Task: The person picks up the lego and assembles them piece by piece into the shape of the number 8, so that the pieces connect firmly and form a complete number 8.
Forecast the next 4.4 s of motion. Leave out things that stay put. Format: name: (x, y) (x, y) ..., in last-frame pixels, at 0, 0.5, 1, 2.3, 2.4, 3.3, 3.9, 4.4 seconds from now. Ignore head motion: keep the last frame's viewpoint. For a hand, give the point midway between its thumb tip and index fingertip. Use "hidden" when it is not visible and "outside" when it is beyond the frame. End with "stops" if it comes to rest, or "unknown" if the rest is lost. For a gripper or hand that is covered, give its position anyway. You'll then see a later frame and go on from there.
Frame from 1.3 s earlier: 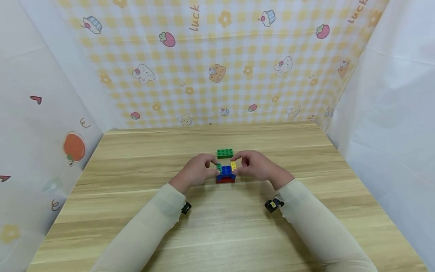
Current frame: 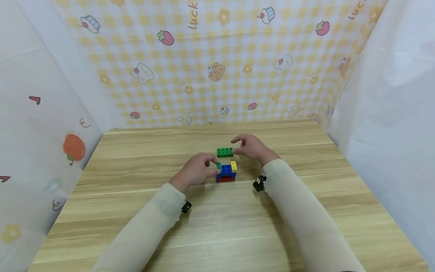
right hand: (229, 147) (227, 152) (227, 153) (228, 152) (228, 151) (233, 151) (232, 157) (230, 161)

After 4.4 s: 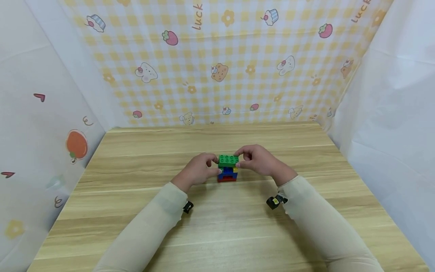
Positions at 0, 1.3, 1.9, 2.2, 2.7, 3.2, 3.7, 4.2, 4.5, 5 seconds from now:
left hand: (218, 169) (219, 164) (219, 166) (219, 165) (218, 164) (218, 158) (218, 166) (218, 172) stops
right hand: (232, 161) (232, 164) (232, 164) (232, 164) (231, 162) (230, 157) (230, 156) (229, 159) (228, 161) (229, 170)

